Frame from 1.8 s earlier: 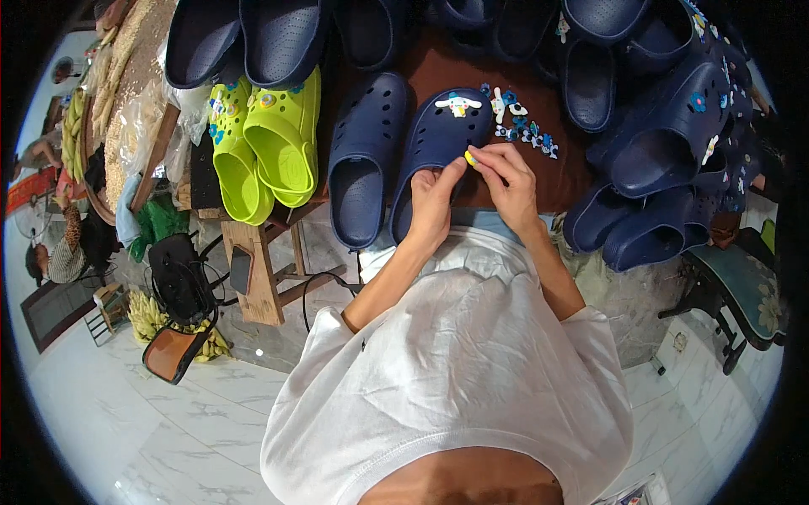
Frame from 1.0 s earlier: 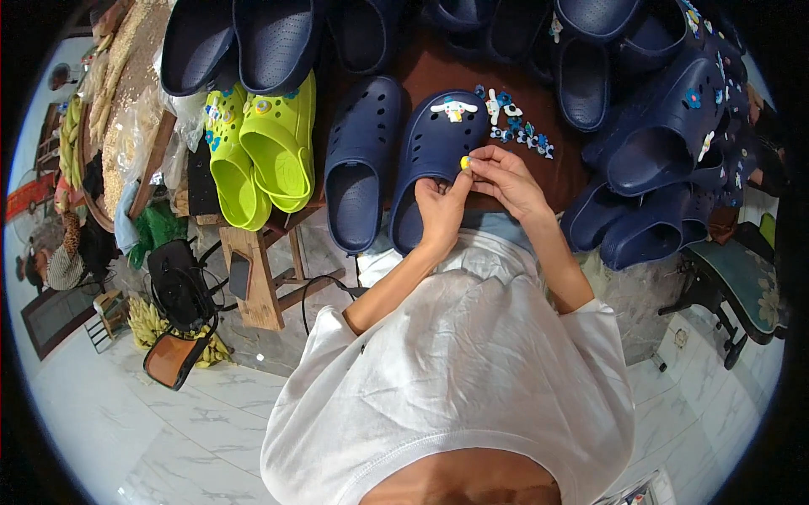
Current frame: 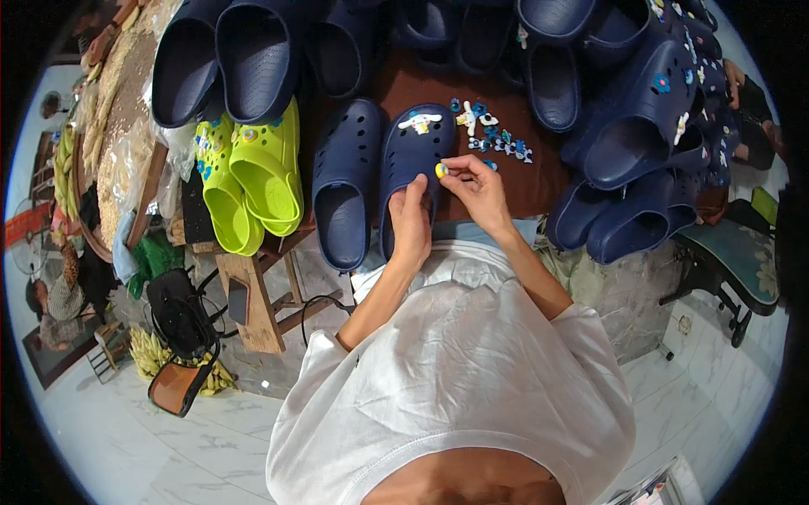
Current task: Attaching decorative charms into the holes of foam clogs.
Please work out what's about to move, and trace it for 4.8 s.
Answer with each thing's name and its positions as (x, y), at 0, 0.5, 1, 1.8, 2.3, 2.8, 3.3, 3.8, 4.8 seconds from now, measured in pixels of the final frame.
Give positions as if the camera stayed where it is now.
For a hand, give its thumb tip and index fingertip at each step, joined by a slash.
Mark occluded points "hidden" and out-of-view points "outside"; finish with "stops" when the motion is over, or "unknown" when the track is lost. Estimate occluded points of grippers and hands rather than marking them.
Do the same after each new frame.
navy clog with yellow charm: (415, 158) (417, 158) (422, 160) (422, 184) (421, 185) (421, 180) (428, 167) (433, 154) (622, 179)
round yellow charm: (441, 170) (441, 171) (449, 174) hidden hidden hidden hidden (457, 188) (637, 227)
small teal charm: hidden hidden hidden (441, 178) (442, 181) (433, 170) (422, 167) (407, 170) (587, 165)
left hand: (419, 177)/(422, 187) (400, 175)/(414, 170) (400, 177)/(406, 166) (446, 193)/(452, 182) (453, 195)/(449, 179) (439, 186)/(441, 174) (425, 179)/(433, 172) (406, 181)/(419, 172) (558, 263)/(571, 257)
right hand: (443, 181)/(443, 164) (476, 163)/(478, 150) (512, 141)/(513, 131) (451, 173)/(448, 167) (450, 174)/(453, 168) (457, 167)/(451, 159) (462, 182)/(452, 164) (440, 196)/(440, 158) (574, 240)/(588, 222)

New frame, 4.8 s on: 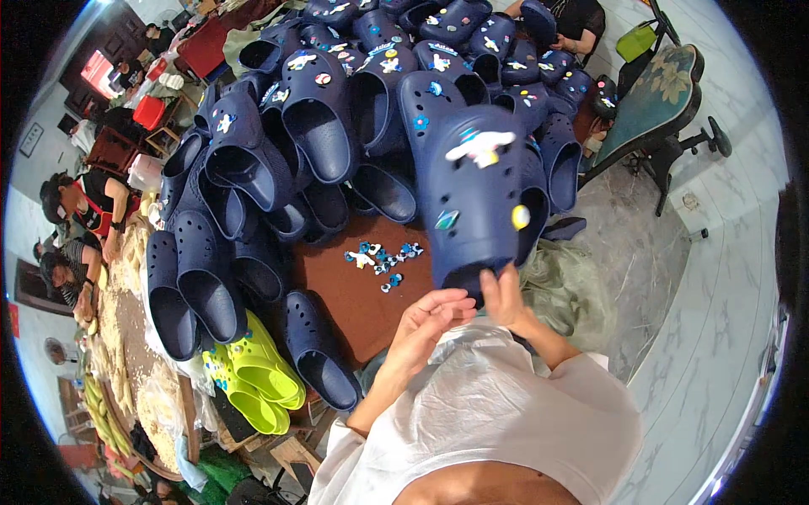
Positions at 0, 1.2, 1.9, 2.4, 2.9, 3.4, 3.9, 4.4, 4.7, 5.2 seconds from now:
navy clog with yellow charm: (478, 202) (587, 197) (529, 202) (532, 204) (518, 216) (524, 216) (543, 162) (515, 86) (510, 87) (510, 90)
navy foam clog: (533, 202) (488, 265) (425, 308) (427, 313) (411, 309) (355, 304) (333, 311) (345, 304) stops
small teal charm: (446, 220) (616, 171) (539, 173) (544, 177) (536, 189) (533, 199) hidden hidden hidden hidden
left hand: (444, 308)/(461, 294) (437, 306)/(438, 282) (369, 359)/(374, 335) (371, 359)/(377, 337) (368, 365)/(369, 342) (362, 371)/(351, 359) (364, 366)/(348, 360) (364, 356)/(353, 351) stops
right hand: (480, 275)/(486, 252) (578, 235)/(572, 227) (537, 231)/(527, 232) (537, 227)/(526, 224) (553, 230)/(562, 222) (546, 229)/(549, 221) (569, 183)/(572, 171) (539, 84)/(540, 85) (530, 93)/(531, 93) (558, 110)/(560, 109)

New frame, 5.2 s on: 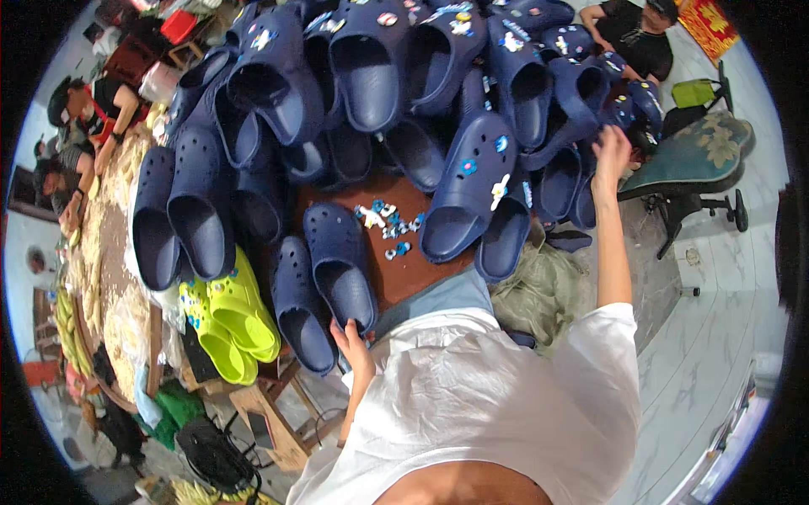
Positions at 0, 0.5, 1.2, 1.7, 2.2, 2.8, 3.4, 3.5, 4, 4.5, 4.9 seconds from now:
navy clog with blue charms: (470, 186) (470, 186) (469, 186) (498, 135) (504, 144) (496, 177) stops
left hand: (349, 321)/(338, 313) (352, 323)/(340, 316) (351, 324)/(340, 316) (354, 323)/(338, 315) (354, 324)/(338, 315) (352, 322)/(337, 314) (354, 323)/(340, 315) (356, 321)/(341, 312) (373, 336)/(335, 318) (331, 265)/(335, 253) (322, 246)/(329, 228)
right hand: (610, 129)/(612, 128) (404, 272)/(398, 260) (472, 226)/(505, 203) (531, 165)/(541, 136) (539, 152)/(545, 124) (533, 190)/(537, 160) (530, 213)/(556, 191) (515, 229)/(529, 209) (361, 280)/(353, 245) (377, 217)/(374, 204) (377, 219)/(378, 209)

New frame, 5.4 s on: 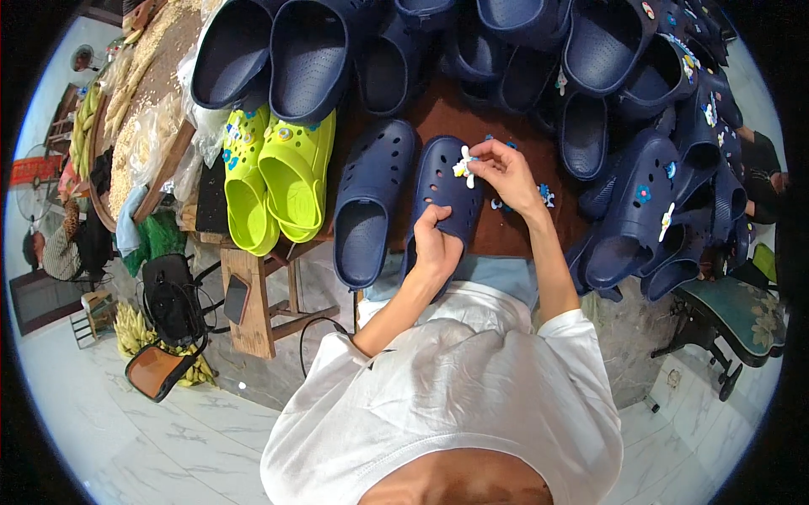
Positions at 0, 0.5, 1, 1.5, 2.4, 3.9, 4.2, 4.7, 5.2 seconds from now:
navy foam clog: (445, 202) (433, 214) (432, 219) (444, 219) (451, 227) (442, 212) stops
white long-eared character charm: (465, 167) (467, 174) (472, 180) (468, 179) (469, 194) (449, 174) (448, 164) stops
blue flower charm: hidden hidden hidden hidden hidden (510, 202) (492, 214) (465, 219) (460, 220)
left hand: (448, 208)/(451, 181) (449, 226)/(452, 210) (457, 234)/(455, 234) (447, 231)/(454, 205) (427, 238)/(451, 210) (425, 211)/(438, 198) (422, 196)/(438, 190) (447, 227)/(450, 214) (447, 232)/(448, 219)
right hand: (471, 163)/(470, 155) (471, 169)/(467, 161) (473, 176)/(473, 170) (473, 178)/(471, 165) (476, 196)/(475, 166) (512, 209)/(516, 196) (496, 218)/(496, 211) (467, 219)/(467, 213) (463, 220)/(465, 217)

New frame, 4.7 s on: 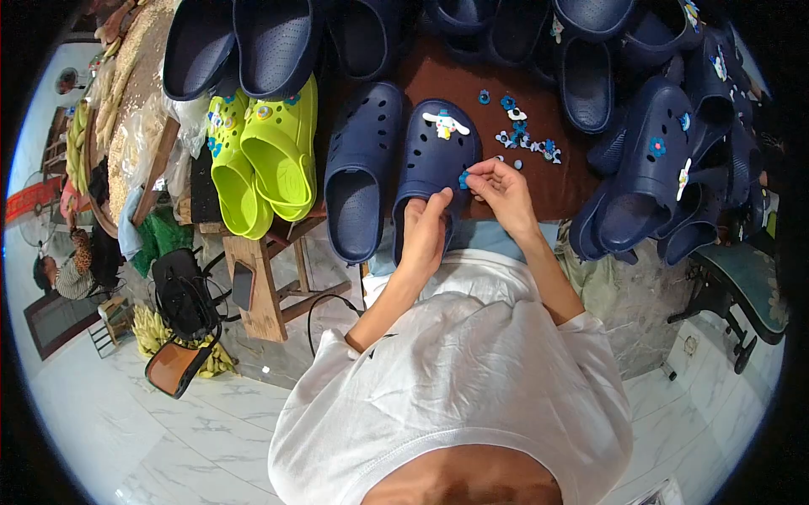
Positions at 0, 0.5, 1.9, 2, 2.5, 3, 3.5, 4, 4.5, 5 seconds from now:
white long-eared character charm: (445, 124) (446, 126) (437, 124) (437, 124) (437, 125) (436, 124) (439, 125) (482, 137) (491, 139) (491, 140)
multicoloured charm: (516, 115) (516, 115) (516, 115) (516, 115) (516, 115) (516, 115) (519, 115) (464, 176) (452, 185) (450, 184)
left hand: (445, 191)/(448, 177) (446, 196)/(447, 182) (424, 185)/(432, 175) (419, 186)/(427, 176) (409, 184)/(422, 174) (405, 181)/(425, 163) (399, 174)/(424, 151) (437, 184)/(457, 171) (442, 191)/(461, 194) (446, 191)/(460, 191)
right hand: (468, 180)/(467, 174) (464, 182)/(465, 178) (542, 167)/(547, 148) (542, 168)/(546, 151) (523, 152)/(530, 139) (532, 137)/(537, 122) (519, 119)/(525, 113) (472, 169)/(469, 168) (456, 177)/(459, 174) (455, 178)/(462, 176)

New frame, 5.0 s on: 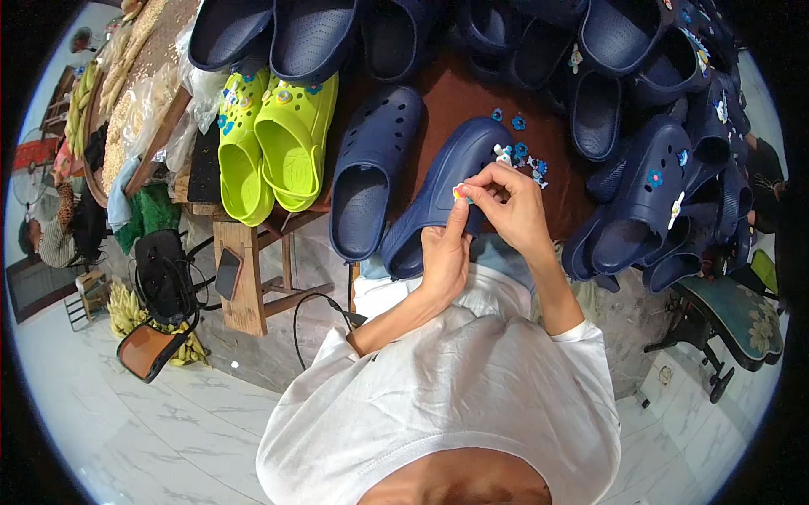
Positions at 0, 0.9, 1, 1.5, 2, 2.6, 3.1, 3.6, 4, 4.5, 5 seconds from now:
navy foam clog: (444, 192) (463, 180) (466, 176) (469, 176) (468, 165) (561, 143) (681, 301) (672, 275) (662, 262) (635, 223) (626, 238)
plain navy foam clog: (679, 256) (679, 256) (679, 256) (679, 256) (679, 256) (679, 256) (679, 256) (679, 256) (679, 256) (677, 254) (687, 274)
white long-eared character charm: (503, 155) (491, 153) (488, 148) (487, 149) (472, 110) (583, 71) (727, 304) (711, 269) (713, 238) (688, 176) (681, 193)
blue flower charm: hidden (485, 210) (486, 205) (485, 206) (486, 178) (581, 163) (686, 335) (689, 293) (673, 295) (656, 237) (652, 257)
multicoloured charm: (460, 192) (448, 189) (446, 185) (444, 182) (428, 155) (516, 119) (692, 281) (692, 253) (661, 236) (634, 178) (622, 199)
left hand: (455, 199)/(467, 201) (442, 176)/(453, 175) (441, 173)/(452, 173) (440, 172)/(455, 168) (422, 146)/(442, 142) (504, 153)/(547, 147) (572, 284)/(581, 272) (570, 283)/(577, 272) (605, 297)/(620, 265) (579, 265)/(582, 235) (558, 271)/(563, 242)
right hand: (466, 187)/(472, 186) (514, 200)/(516, 188) (509, 201)/(515, 186) (497, 159)/(514, 136) (481, 224)/(519, 190) (503, 248)/(538, 224) (606, 321)/(629, 314) (626, 295)/(631, 289) (594, 325)/(620, 300) (656, 277)/(653, 286) (648, 289)/(647, 287)

